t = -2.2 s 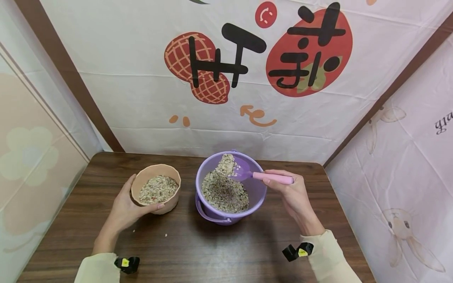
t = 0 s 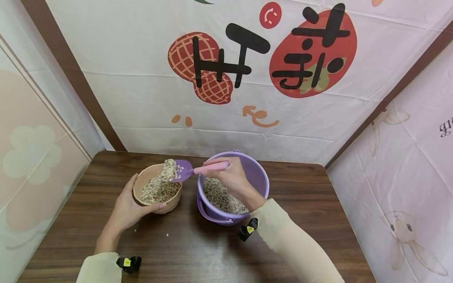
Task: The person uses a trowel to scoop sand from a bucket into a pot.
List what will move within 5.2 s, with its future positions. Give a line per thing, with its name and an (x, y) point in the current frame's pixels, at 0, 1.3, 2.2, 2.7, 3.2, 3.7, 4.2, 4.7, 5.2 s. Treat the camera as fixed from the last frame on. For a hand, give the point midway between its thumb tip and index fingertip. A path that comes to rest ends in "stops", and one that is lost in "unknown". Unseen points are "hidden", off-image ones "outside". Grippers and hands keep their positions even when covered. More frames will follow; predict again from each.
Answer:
purple trowel with pink handle: (194, 171) (194, 172) (196, 173) (198, 174) (198, 175) (199, 175) (198, 175) (201, 171) (218, 169)
right hand: (193, 169) (191, 170) (189, 171) (191, 172) (191, 173) (191, 174) (190, 174) (195, 171) (216, 170)

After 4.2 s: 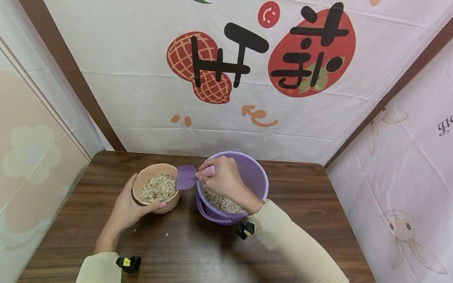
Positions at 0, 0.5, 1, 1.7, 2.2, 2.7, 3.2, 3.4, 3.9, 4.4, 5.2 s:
purple trowel with pink handle: (197, 175) (200, 171) (217, 169) (252, 179) (259, 183) (258, 184) (258, 184) (258, 184) (258, 184) (258, 184) (256, 190)
right hand: (189, 174) (194, 171) (215, 170) (250, 179) (259, 184) (258, 185) (258, 186) (258, 185) (258, 186) (258, 186) (251, 190)

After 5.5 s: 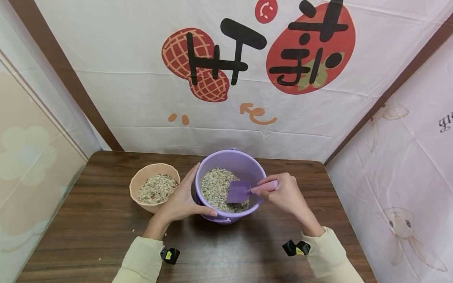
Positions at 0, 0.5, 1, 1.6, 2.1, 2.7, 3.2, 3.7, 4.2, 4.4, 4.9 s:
purple trowel with pink handle: (251, 191) (247, 191) (243, 188) (235, 179) (232, 183) (236, 181) (242, 178) (255, 180) (260, 184) stops
right hand: (247, 189) (243, 189) (237, 186) (232, 178) (229, 182) (235, 179) (244, 178) (257, 180) (261, 185) stops

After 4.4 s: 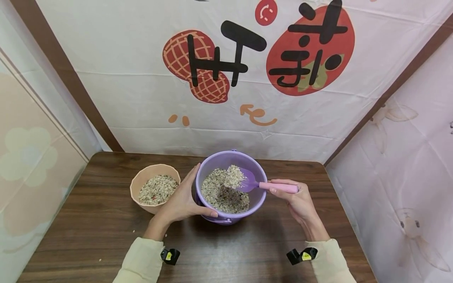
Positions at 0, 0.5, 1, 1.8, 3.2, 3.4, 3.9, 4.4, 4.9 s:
purple trowel with pink handle: (259, 185) (258, 185) (258, 184) (258, 184) (197, 170) (188, 171) (175, 175) (171, 179) (172, 182)
left hand: (199, 186) (181, 183) (153, 179) (136, 188) stops
right hand: (261, 186) (260, 186) (261, 185) (261, 185) (199, 169) (188, 170) (172, 172) (166, 177) (168, 180)

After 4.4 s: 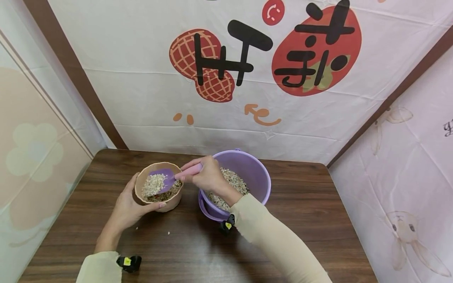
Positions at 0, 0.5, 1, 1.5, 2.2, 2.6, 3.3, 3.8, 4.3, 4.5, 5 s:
purple trowel with pink handle: (176, 177) (177, 180) (181, 176) (200, 166) (229, 169) (244, 174) (261, 182) stops
left hand: (142, 186) (143, 186) (142, 186) (141, 186) (142, 185) (142, 185) (142, 185) (142, 185) (161, 179) (179, 182) (200, 185)
right hand: (171, 175) (172, 178) (177, 176) (197, 167) (229, 170) (244, 174) (263, 183) stops

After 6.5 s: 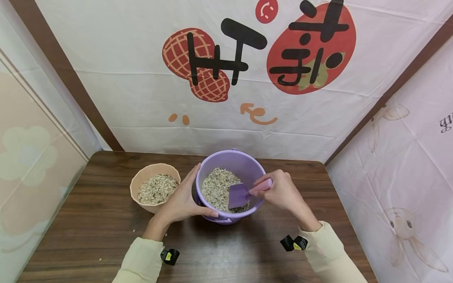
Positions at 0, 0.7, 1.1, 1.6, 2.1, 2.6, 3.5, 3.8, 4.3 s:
purple trowel with pink handle: (250, 193) (244, 191) (240, 191) (233, 185) (235, 181) (241, 178) (260, 182) stops
right hand: (242, 191) (238, 188) (234, 188) (230, 182) (234, 178) (243, 177) (263, 182) stops

